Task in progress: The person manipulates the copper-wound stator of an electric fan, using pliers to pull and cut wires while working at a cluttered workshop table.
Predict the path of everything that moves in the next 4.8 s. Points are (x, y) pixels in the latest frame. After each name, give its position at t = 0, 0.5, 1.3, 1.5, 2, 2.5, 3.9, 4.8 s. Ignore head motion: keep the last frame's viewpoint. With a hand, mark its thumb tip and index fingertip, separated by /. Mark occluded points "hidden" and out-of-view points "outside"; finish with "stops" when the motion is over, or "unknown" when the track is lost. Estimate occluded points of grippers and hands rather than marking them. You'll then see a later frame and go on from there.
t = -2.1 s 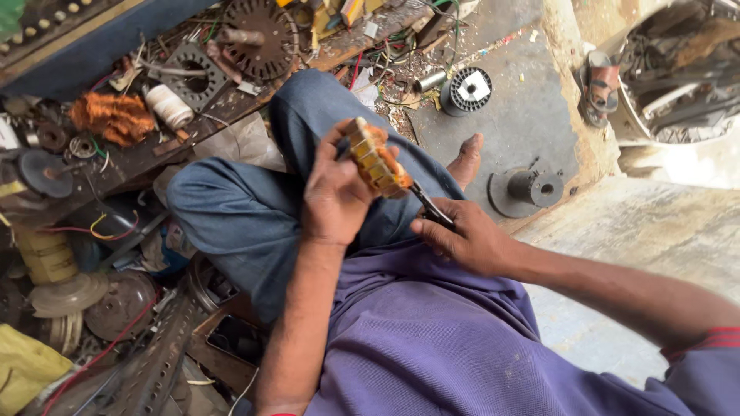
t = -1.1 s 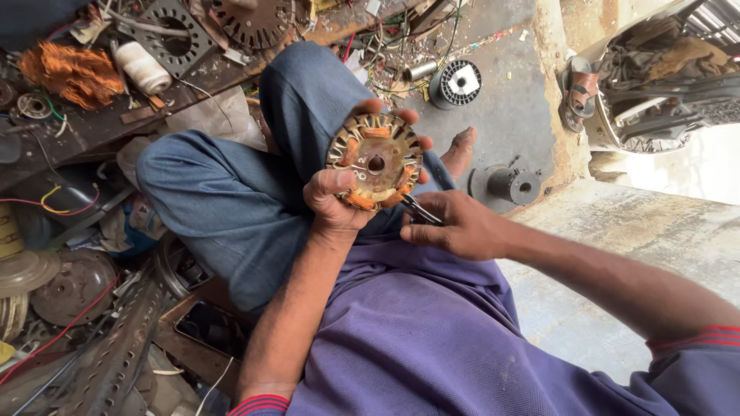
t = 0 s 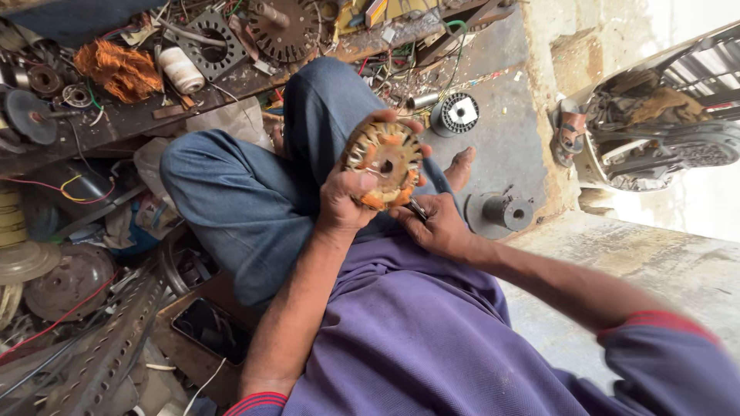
round copper-wound fan stator: (383, 165) (363, 161) (364, 167) (360, 164) (364, 161) (355, 169) (356, 180) (388, 198)
flat metal wire cutter with blue grip: (417, 210) (421, 217) (415, 218) (419, 215) (429, 208) (417, 212) (418, 220) (424, 228)
left hand: (366, 181)/(394, 112) (343, 182)/(365, 111) (345, 187)/(369, 112) (336, 178)/(359, 112) (340, 179)/(361, 112) (339, 188)/(356, 120) (340, 202)/(351, 125) (390, 230)/(406, 158)
right hand: (397, 217)/(405, 221) (414, 228)/(427, 226) (430, 233)/(406, 234) (421, 231)/(418, 226) (441, 227)/(449, 220) (422, 225)/(408, 225) (408, 222)/(421, 215) (432, 234)/(431, 253)

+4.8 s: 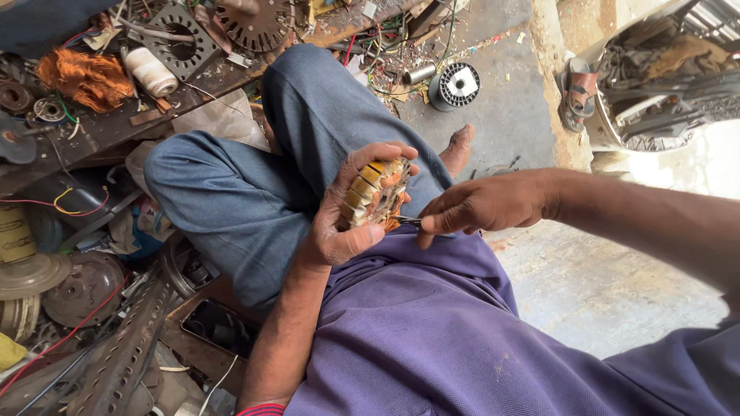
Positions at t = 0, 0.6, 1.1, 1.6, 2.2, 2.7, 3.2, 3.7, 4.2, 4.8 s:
round copper-wound fan stator: (373, 194) (363, 195) (346, 190) (374, 197) (344, 183) (344, 176) (357, 168) (358, 159) (334, 179) (311, 178)
flat metal wire cutter with blue grip: (416, 221) (412, 252) (415, 231) (420, 227) (412, 227) (401, 206) (407, 212) (399, 217) (422, 216) (420, 217)
left hand: (376, 228)/(391, 151) (353, 226)/(369, 141) (335, 219)/(346, 133) (373, 229)/(388, 154) (329, 217)/(341, 131) (337, 201)/(334, 123) (338, 193)/(358, 112) (332, 173)/(354, 108) (308, 203)/(329, 125) (282, 198)/(300, 125)
right hand: (424, 228)/(425, 246) (439, 294)/(406, 277) (436, 263)/(402, 253) (439, 247)/(419, 247) (400, 247)/(393, 216) (402, 222)/(401, 199) (409, 232)/(402, 230) (382, 221)/(395, 219) (414, 233)/(416, 213) (425, 242)/(426, 231)

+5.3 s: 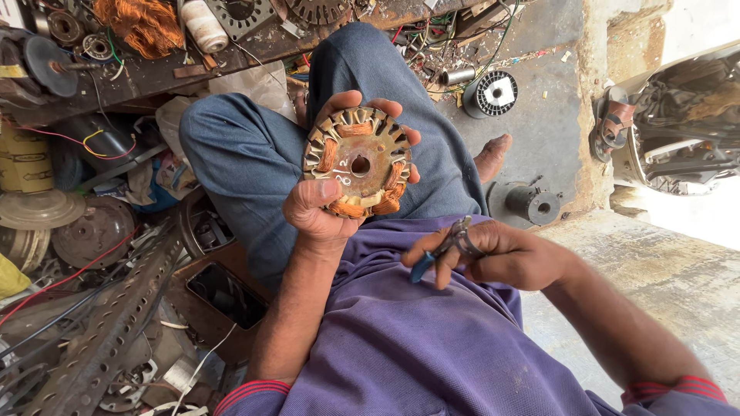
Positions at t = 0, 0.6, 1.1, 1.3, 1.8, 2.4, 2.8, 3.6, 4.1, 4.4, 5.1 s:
round copper-wound fan stator: (358, 163) (370, 164) (384, 170) (390, 174) (410, 180) (376, 173) (389, 175) (411, 215) (376, 191) (339, 183) (349, 169)
flat metal wire cutter with blue grip: (449, 245) (432, 227) (439, 226) (442, 228) (449, 221) (431, 237) (429, 227) (433, 218) (436, 212) (445, 234) hidden
left hand: (333, 188)/(358, 103) (349, 192)/(373, 102) (368, 196)/(393, 111) (378, 200)/(403, 118) (409, 216)/(432, 141) (347, 199)/(379, 111) (372, 209)/(389, 117) (402, 265)/(425, 175) (354, 233)/(370, 134) (294, 202)/(330, 118) (327, 181)/(343, 107)
right hand: (479, 283)/(448, 288) (441, 254)/(412, 240) (448, 250)/(418, 252) (451, 257)/(424, 249) (454, 237)/(439, 249) (417, 260)/(417, 230) (410, 226)/(419, 215) (415, 246)/(409, 230) (422, 226)/(422, 214) (441, 257)/(446, 230) (400, 218)/(380, 197)

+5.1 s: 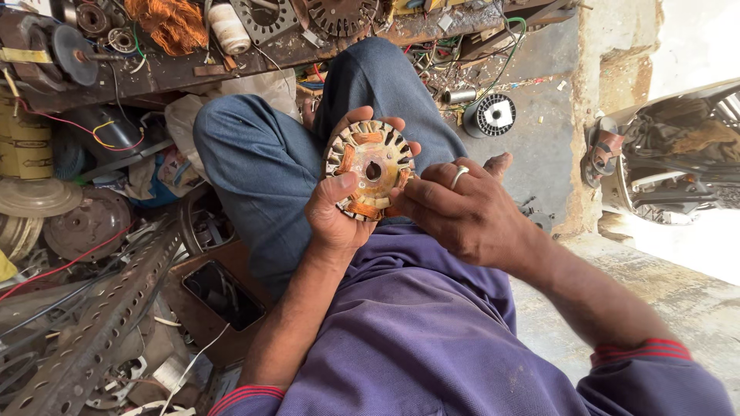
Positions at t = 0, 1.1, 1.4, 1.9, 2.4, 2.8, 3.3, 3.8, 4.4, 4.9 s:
round copper-wound fan stator: (370, 170) (364, 174) (366, 177) (365, 180) (344, 188) (340, 187) (345, 184) (333, 184) (383, 212) (331, 209)
left hand: (350, 178)/(369, 112) (327, 181)/(366, 120) (331, 186)/(366, 124) (332, 191)/(366, 129) (316, 208)/(339, 131) (319, 212)/(334, 130) (316, 198)/(342, 130) (314, 201)/(321, 125) (389, 237)/(370, 154) (333, 200)/(323, 156)
right hand: (414, 221)/(398, 199) (389, 233)/(392, 197) (390, 230)/(387, 202) (404, 207)/(413, 198) (392, 232)/(412, 194) (385, 218)/(373, 207) (388, 227)/(383, 206) (355, 245)/(359, 229) (423, 162)/(365, 171) (365, 209)/(336, 175)

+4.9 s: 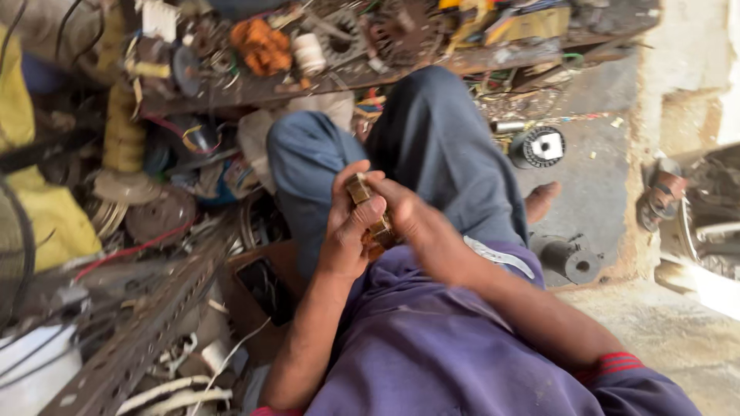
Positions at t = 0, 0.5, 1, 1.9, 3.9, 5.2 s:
round copper-wound fan stator: (368, 210) (353, 209) (360, 205) (310, 180) (314, 156) (323, 160)
flat metal wire cutter with blue grip: (499, 258) (499, 258) (499, 258) (490, 273) hidden hidden
left hand: (371, 203)/(363, 164) (337, 209)/(350, 160) (344, 213)/(355, 160) (266, 183)/(311, 139) (274, 155)/(317, 118) (283, 161)/(330, 120)
right hand: (402, 210)/(375, 179) (377, 246)/(377, 220) (371, 249)/(369, 222) (491, 288)/(503, 262) unknown

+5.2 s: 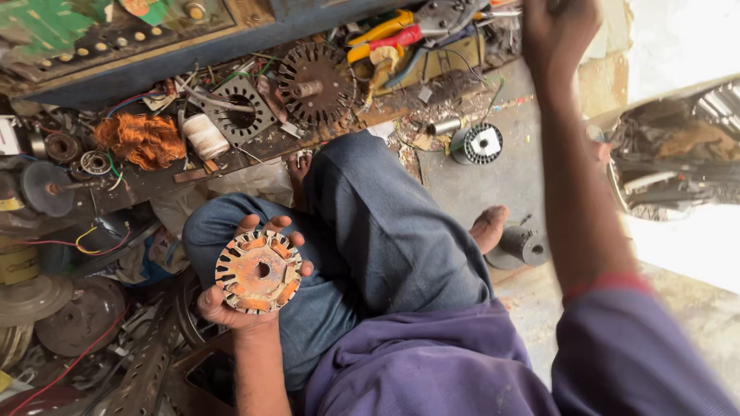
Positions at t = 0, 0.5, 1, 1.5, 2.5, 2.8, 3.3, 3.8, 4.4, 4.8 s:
round copper-wound fan stator: (259, 272) (260, 271) (262, 271) (253, 270) (251, 280) (254, 277) (252, 282) (253, 261) (222, 278) (233, 293)
long-nose pliers with dark teal handles: (407, 66) (427, 45) (422, 76) (486, 72) (494, 208) (543, 195) (552, 183) (599, 200) (353, 336) (326, 349)
left hand: (212, 293)/(256, 222) (211, 292)/(254, 216) (216, 288)/(260, 214) (205, 285)/(252, 214) (204, 299)/(247, 225) (208, 296)/(249, 224) (208, 300)/(249, 228) (199, 286)/(244, 207) (157, 310)/(196, 228) (215, 324)/(195, 241)
right hand: (528, 4)/outside (406, 52)/(434, 45) (413, 49)/(416, 66) (478, 43)/(481, 65) (497, 213)/(494, 212) (531, 192)/(528, 198) (530, 173)/(534, 186) (578, 218)/(546, 187) (375, 339)/(357, 334) (353, 361)/(341, 348)

